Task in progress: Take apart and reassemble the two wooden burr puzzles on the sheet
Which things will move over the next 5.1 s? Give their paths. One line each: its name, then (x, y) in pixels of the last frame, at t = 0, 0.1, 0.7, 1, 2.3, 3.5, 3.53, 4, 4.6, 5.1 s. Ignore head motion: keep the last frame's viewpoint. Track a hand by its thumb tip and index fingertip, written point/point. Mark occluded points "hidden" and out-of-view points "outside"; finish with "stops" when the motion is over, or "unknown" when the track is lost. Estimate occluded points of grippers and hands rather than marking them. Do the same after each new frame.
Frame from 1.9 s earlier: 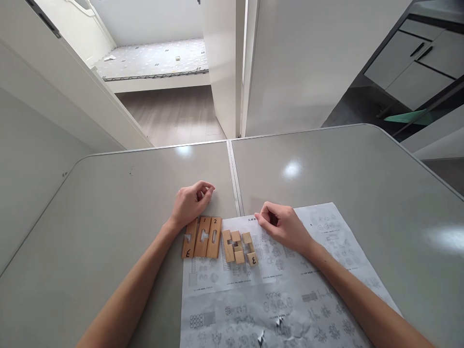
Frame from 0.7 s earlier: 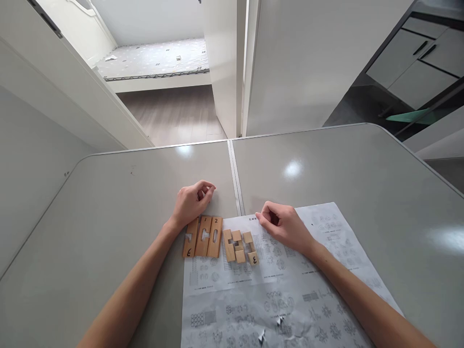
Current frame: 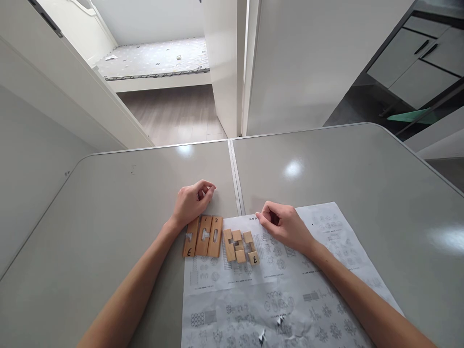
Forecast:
flat brown notched slat marked 3: (191, 238) (191, 238) (191, 238) (191, 238) hidden (200, 277) (199, 277) (197, 280) (195, 274) (194, 269)
flat brown notched slat marked 1: (203, 236) (203, 236) (203, 236) (203, 236) (210, 234) (212, 316) (211, 316) (213, 280) stops
flat brown slotted slat marked 2: (215, 237) (215, 237) (215, 237) (215, 237) (218, 237) (226, 308) (225, 308) (224, 310) (223, 308) (229, 311)
left hand: (214, 189)/(214, 192) (214, 189)/(214, 192) (214, 190)/(214, 192) (214, 189)/(214, 192) (219, 232)/(217, 221) (209, 316)/(209, 288) (206, 314)/(206, 286) (191, 299)/(193, 262) (192, 293)/(198, 248) (198, 278)/(183, 285)
right hand: (259, 214)/(274, 225) (259, 214)/(273, 225) (259, 214)/(273, 225) (258, 214)/(274, 225) (263, 215)/(278, 225) (264, 226)/(280, 237) (264, 232)/(280, 243) outside/(219, 314) (234, 333)/(216, 285) (238, 344)/(230, 292)

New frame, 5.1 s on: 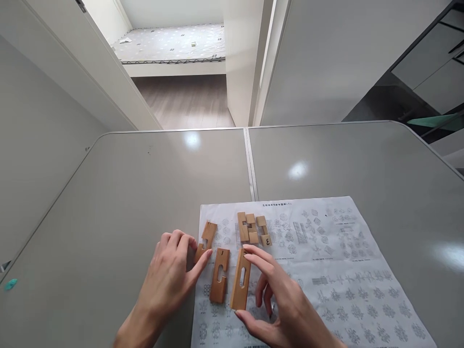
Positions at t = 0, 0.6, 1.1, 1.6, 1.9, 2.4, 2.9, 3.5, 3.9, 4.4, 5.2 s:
flat brown notched slat marked 3: (206, 243) (228, 267) (241, 271) (264, 273) (266, 274) (261, 275) (260, 278) (220, 236) (228, 238) (217, 230) (255, 281)
flat brown notched slat marked 1: (220, 276) (220, 276) (220, 276) (220, 276) (220, 276) (220, 276) (220, 276) (220, 276) (219, 281) (255, 281) (269, 265)
flat brown slotted slat marked 2: (241, 278) (258, 282) (273, 276) (261, 276) (269, 278) (268, 280) (266, 283) (222, 240) (228, 240) (219, 231) (260, 297)
left hand: (210, 250)/(195, 255) (217, 264)/(217, 282) (237, 256)/(228, 277) (257, 256)/(251, 280) (261, 260)/(256, 284) (256, 263)/(249, 285) (255, 266)/(249, 289) (209, 233)/(212, 252) (215, 233)/(219, 250) (205, 227)/(209, 245) (250, 275)/(247, 294)
right hand: (247, 308)/(244, 261) (256, 312)/(271, 258) (276, 325)/(277, 249) (262, 313)/(271, 248) (261, 310)/(272, 246) (261, 316)/(270, 249) (256, 320)/(267, 253) (237, 312)/(232, 265) (220, 307)/(215, 267) (260, 316)/(265, 257) (277, 302)/(275, 238)

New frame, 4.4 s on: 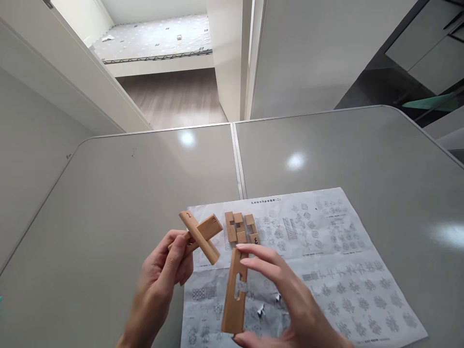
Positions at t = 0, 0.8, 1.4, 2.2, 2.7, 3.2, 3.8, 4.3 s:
flat brown notched slat marked 3: (198, 237) (238, 288) (233, 280) (235, 269) (235, 270) (235, 270) (244, 259) (323, 202)
flat brown notched slat marked 1: (236, 289) (253, 270) (244, 279) (248, 274) (247, 276) (244, 284) (253, 271) (329, 206)
flat brown slotted slat marked 2: (199, 238) (242, 305) (244, 281) (250, 270) (249, 273) (251, 276) (260, 263) (322, 211)
left hand: (183, 236)/(191, 253) (232, 282)/(231, 301) (231, 276)/(238, 294) (227, 263)/(229, 277) (226, 267)/(228, 281) (229, 268)/(237, 275) (206, 293)/(223, 228) (206, 241)/(207, 222)
right hand: (243, 324)/(244, 265) (260, 309)/(259, 241) (255, 321)/(245, 254) (258, 311)/(249, 249) (258, 315)/(247, 252) (255, 322)/(243, 257) (263, 307)/(260, 249) (320, 220)/(341, 200)

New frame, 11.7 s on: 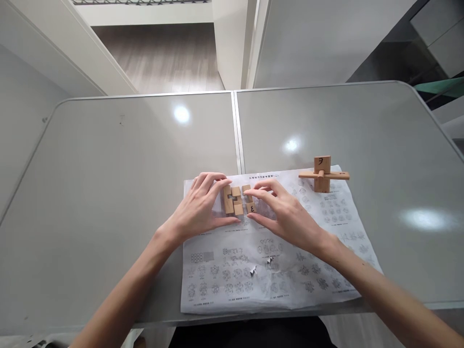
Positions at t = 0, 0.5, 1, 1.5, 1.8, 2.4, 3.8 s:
pale notched wooden block marked 1: (228, 200) (225, 200) (224, 197) (207, 191) (211, 197) (217, 202) (216, 213)
pale notched wooden block marked 3: (249, 199) (249, 196) (255, 188) (242, 182) (214, 200) (213, 203) (211, 214)
left hand: (238, 221)/(236, 185) (234, 218)/(232, 185) (230, 218)/(229, 179) (185, 172)/(224, 205) (194, 176)/(220, 218) (197, 179)/(226, 221) (191, 195)/(222, 223)
right hand: (252, 212)/(244, 196) (250, 209)/(248, 205) (253, 194)/(255, 193) (240, 193)/(233, 185) (212, 205)/(212, 190) (201, 199)/(208, 188) (195, 205)/(193, 203)

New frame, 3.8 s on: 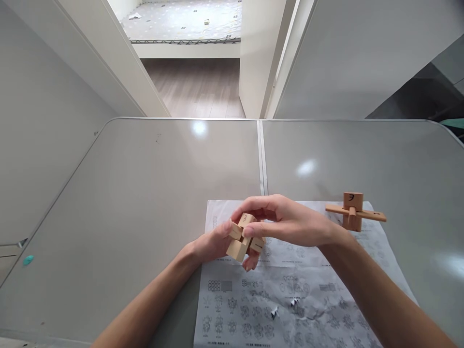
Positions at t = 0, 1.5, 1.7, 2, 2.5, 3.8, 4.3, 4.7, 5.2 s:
pale notched wooden block marked 1: (246, 238) hidden hidden hidden (245, 236) (252, 235) (252, 234) (251, 231) (251, 220)
pale notched wooden block marked 3: (241, 238) (228, 253) (228, 255) (229, 255) (236, 229) (245, 222) (245, 224) (245, 217) (249, 207)
right hand: (238, 231)/(231, 227) (219, 272)/(220, 256) (220, 272)/(222, 258) (219, 275)/(223, 263) (231, 221)/(242, 225) (235, 210)/(246, 223) (234, 205)/(251, 220) (235, 202)/(251, 217) (243, 193)/(251, 204)

